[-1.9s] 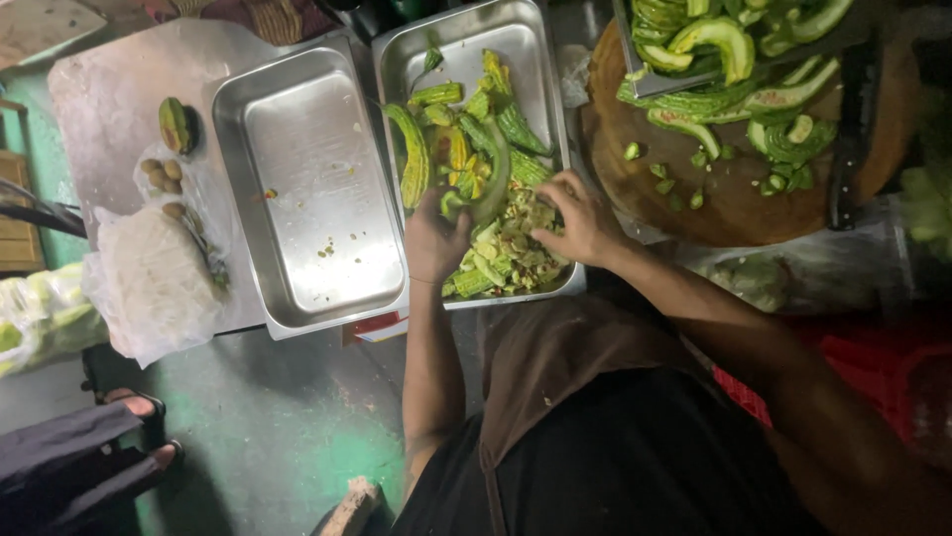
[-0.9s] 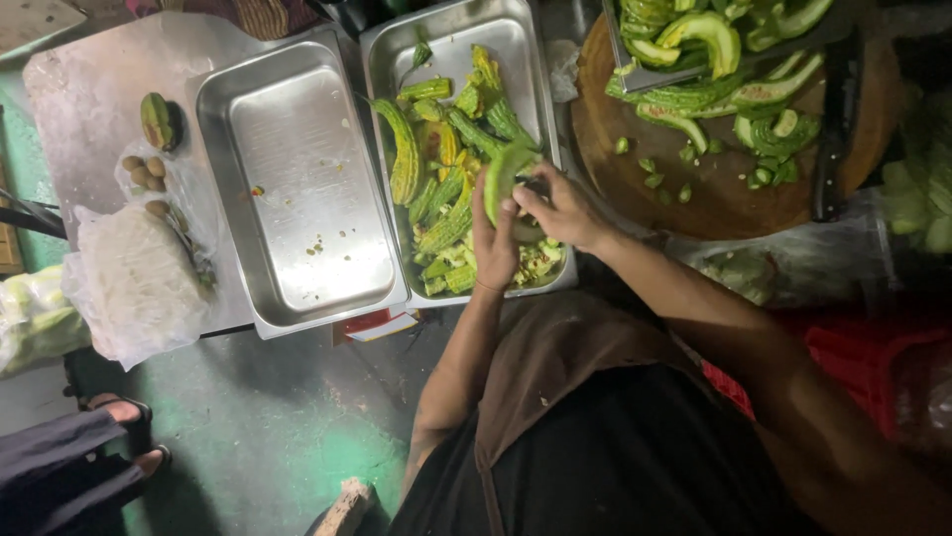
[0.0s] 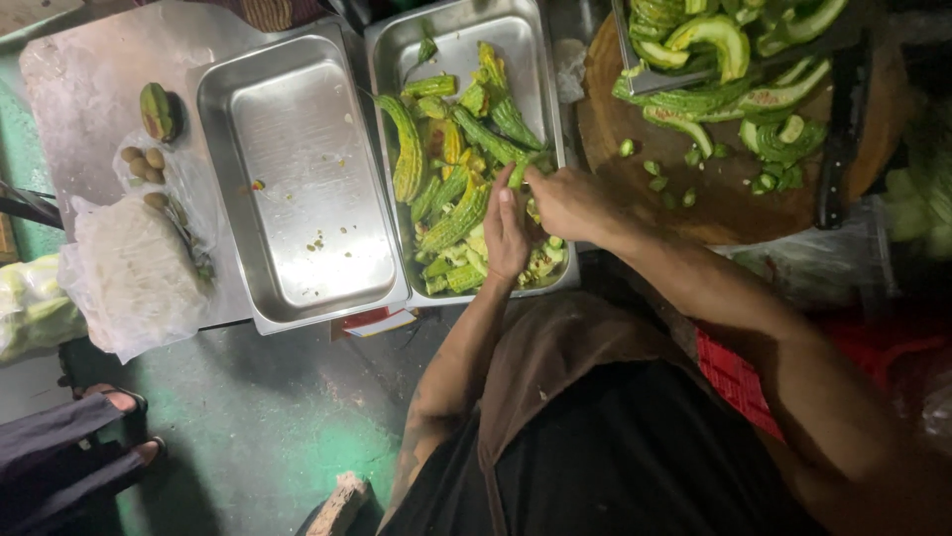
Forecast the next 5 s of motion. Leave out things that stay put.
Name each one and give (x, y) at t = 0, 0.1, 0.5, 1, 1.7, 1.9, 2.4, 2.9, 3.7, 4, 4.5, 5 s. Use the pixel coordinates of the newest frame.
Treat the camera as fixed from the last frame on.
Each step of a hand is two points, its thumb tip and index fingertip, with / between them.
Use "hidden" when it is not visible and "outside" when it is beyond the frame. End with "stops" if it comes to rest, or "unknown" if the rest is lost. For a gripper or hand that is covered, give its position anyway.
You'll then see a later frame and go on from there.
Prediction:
metal spoon: hidden hidden hidden hidden hidden hidden (598, 257) (579, 236) (548, 201) (542, 196) (529, 190) (531, 209)
large curved bitter gourd half: (518, 174) (521, 173) (539, 178) (527, 176) (544, 163) (550, 180) (520, 200) (527, 192) (538, 168) (528, 167) (522, 172) (538, 173)
left hand: (499, 196)/(512, 166) (501, 192)/(513, 165) (517, 183)/(527, 172) (503, 192)/(520, 170) (518, 173)/(533, 153) (518, 179)/(537, 166) (538, 237)/(511, 180) (524, 205)/(522, 179) (515, 205)/(512, 170) (501, 209)/(498, 175) (501, 209)/(496, 179) (504, 200)/(513, 168)
right hand: (547, 208)/(526, 178) (546, 212)/(527, 181) (550, 216)/(536, 194) (546, 203)/(535, 187) (552, 208)/(532, 187) (548, 229)/(529, 205) (532, 202)/(532, 188) (540, 204)/(533, 190) (550, 228)/(548, 216) (548, 208)/(544, 196) (536, 203)/(537, 194) (540, 221)/(525, 203)

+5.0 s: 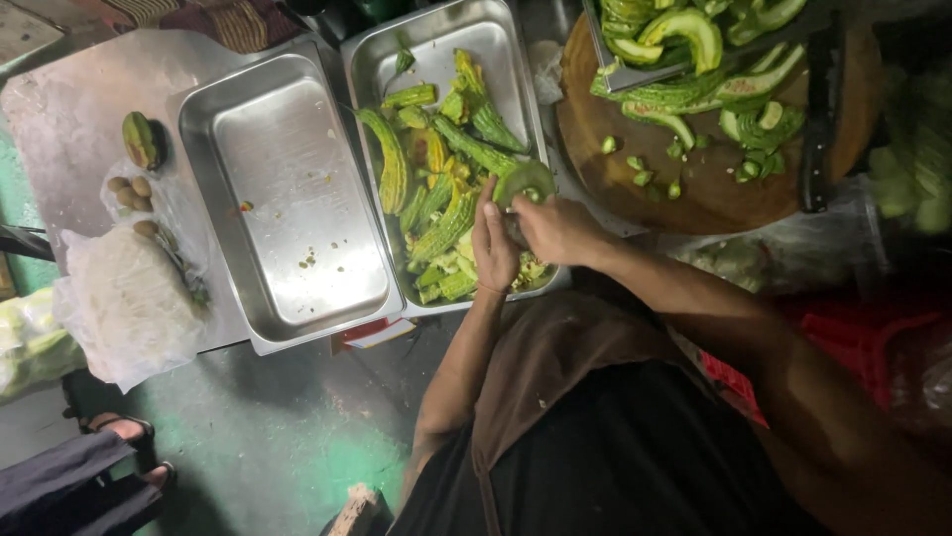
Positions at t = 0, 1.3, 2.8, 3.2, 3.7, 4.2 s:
metal spoon: (515, 213) (530, 200) hidden hidden (541, 184) (577, 214)
large curved bitter gourd half: (518, 177) (528, 188) (532, 185) (542, 181) (521, 191) (553, 207)
left hand: (486, 207)/(493, 174) (515, 212)/(518, 173) (526, 198)/(521, 172) (506, 199)/(519, 172) (517, 210)/(506, 184) (559, 231)/(545, 174)
right hand: (525, 224)/(508, 207) (538, 213)/(536, 202) (542, 201)/(538, 189) (533, 231)/(521, 216) (541, 190)/(539, 180) (534, 178)/(558, 190)

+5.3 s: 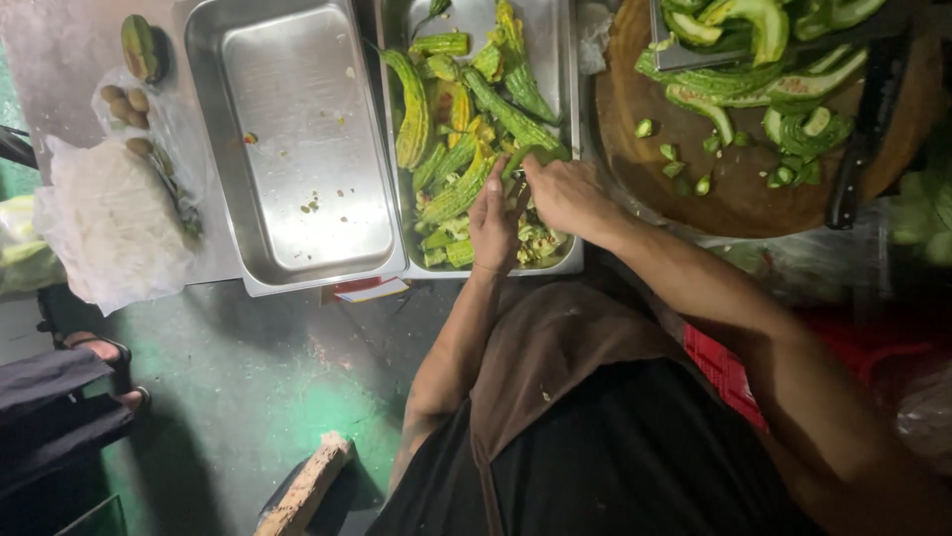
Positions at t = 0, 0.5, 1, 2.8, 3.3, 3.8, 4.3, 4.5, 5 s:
metal spoon: hidden hidden (519, 206) hidden outside outside (881, 95) (860, 147) (693, 230)
large curved bitter gourd half: (525, 155) (531, 163) (487, 142) outside outside hidden hidden hidden hidden
small slender bitter gourd half: (704, 107) (704, 107) (704, 107) (704, 107) (704, 107) (704, 107) (704, 107) (704, 107) (708, 127)
left hand: (496, 181)/(503, 158) (497, 164)/(503, 149) (431, 147)/(434, 146) (543, 267)/(536, 259) (549, 258)/(548, 254) (551, 254)/(551, 250) (669, 197)/(648, 171) (710, 135)/(688, 109) (696, 104)/(677, 100)
right hand: (533, 189)/(531, 178) (510, 218)/(507, 211) (526, 206)/(507, 176) outside outside outside outside (907, 42)/(902, 61) (690, 229)/(673, 228)

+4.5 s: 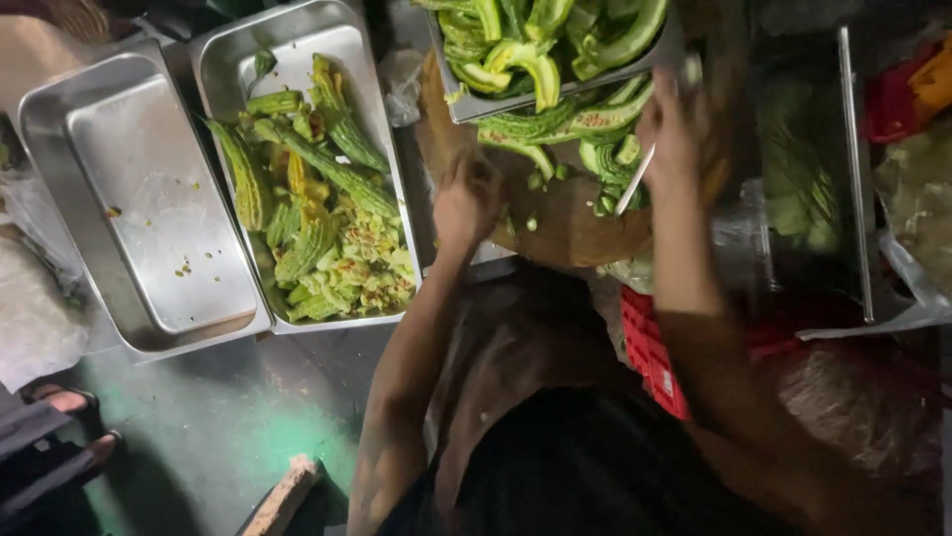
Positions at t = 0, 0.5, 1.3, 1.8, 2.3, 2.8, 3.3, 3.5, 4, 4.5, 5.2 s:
metal spoon: (638, 176) (510, 264) (493, 209) (391, 181) (322, 206) hidden hidden hidden hidden (288, 241) (342, 222)
small slender bitter gourd half: (524, 147) (522, 159) (326, 233) (323, 211) (301, 224) (297, 224) (322, 228) (301, 220) (304, 228) (263, 242) (277, 249)
left hand: (497, 177)/(476, 151) (490, 143)/(481, 137) (310, 259)/(311, 243) (312, 243)/(300, 208) (289, 241)/(283, 215) (260, 246)/(285, 224) (270, 226)/(306, 213) (272, 230)/(296, 212) (270, 232)/(287, 212) (265, 258)/(255, 232) (260, 273)/(253, 250)
right hand: (655, 72)/(657, 90) (505, 264)/(494, 263) (474, 158)/(472, 148) (405, 193)/(403, 179) (330, 219)/(337, 210) (311, 269)/(307, 253) (325, 276)/(322, 265) (327, 248)/(323, 234) (325, 285)/(309, 259) (281, 254)/(299, 234) (328, 233)/(340, 214)

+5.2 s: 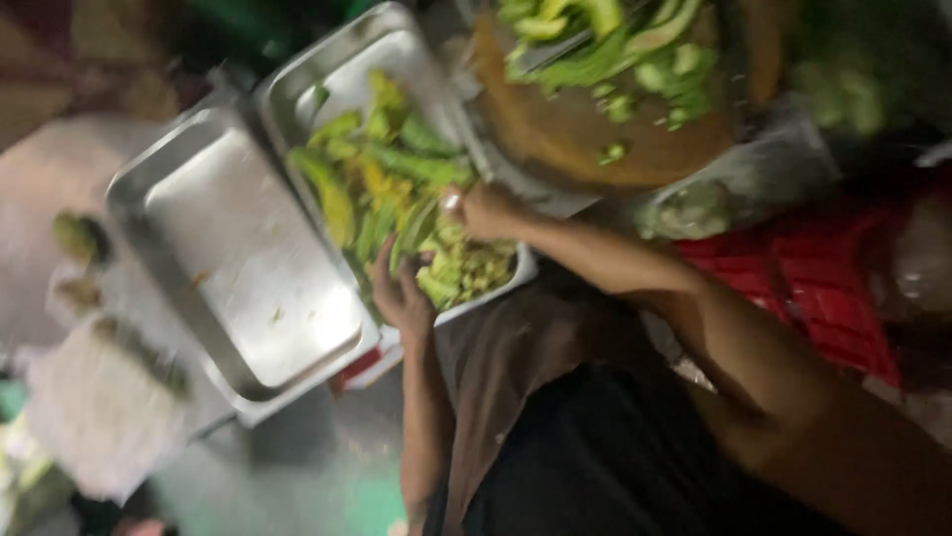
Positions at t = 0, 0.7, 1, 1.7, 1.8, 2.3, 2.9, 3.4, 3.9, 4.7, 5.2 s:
metal spoon: (452, 203) (632, 201) (642, 195) (564, 187) (533, 190) (440, 193) hidden hidden (409, 257) (416, 197) (420, 205)
small slender bitter gourd half: (412, 231) (565, 139) (566, 137) stops
long ridged bitter gourd half: (580, 70) (580, 70) (592, 67) (483, 195) (470, 206) (427, 225) (425, 221) (431, 206) (391, 218) (391, 205) (396, 206)
left hand: (399, 261)/(388, 241) (545, 162)/(542, 133) (571, 107)/(577, 72) (464, 183)/(475, 171) (473, 205)/(453, 187) (440, 240)/(404, 220) (410, 233)/(408, 219) (398, 226)/(408, 201) (385, 237)/(372, 215) (427, 245)/(397, 214) (412, 239)/(390, 217)
right hand: (444, 214)/(446, 198) (609, 187)/(620, 198) (631, 195)/(632, 208) (552, 197)/(545, 190) (525, 199)/(517, 191) (454, 200)/(445, 191) (450, 215)/(438, 197) (446, 236)/(437, 222) (428, 265)/(412, 254) (390, 215)/(396, 213) (431, 216)/(424, 212)

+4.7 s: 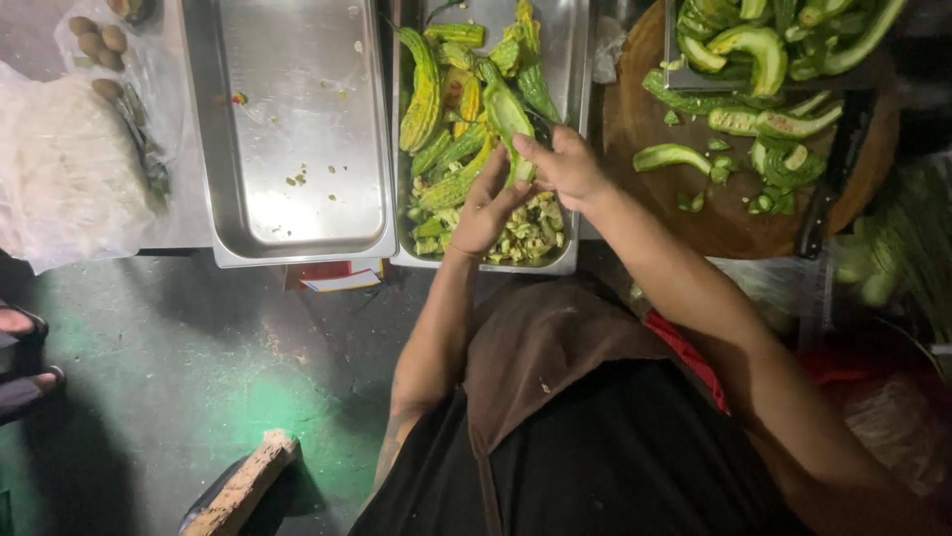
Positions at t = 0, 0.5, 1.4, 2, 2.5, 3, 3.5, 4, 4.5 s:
metal spoon: (541, 131) (537, 141) (530, 158) (580, 205) (614, 237) (656, 235) hidden hidden hidden
long ridged bitter gourd half: (510, 125) (512, 129) (533, 115) (501, 97) (496, 52) hidden hidden hidden hidden
left hand: (524, 182)/(507, 138) (510, 168)/(500, 136) (496, 147)/(515, 127) (497, 133)/(480, 111) (481, 74)/(490, 83) (662, 149)/(659, 132) (683, 140)/(658, 145) (525, 102)/(495, 55) (518, 108)/(503, 87)
right hand: (509, 133)/(510, 135) (536, 157)/(529, 150) (540, 182)/(537, 169) (540, 206)/(522, 178) (604, 242)/(605, 234) (647, 233)/(647, 244) (751, 191)/(775, 186) (759, 174)/(781, 160) (793, 188)/(810, 173)

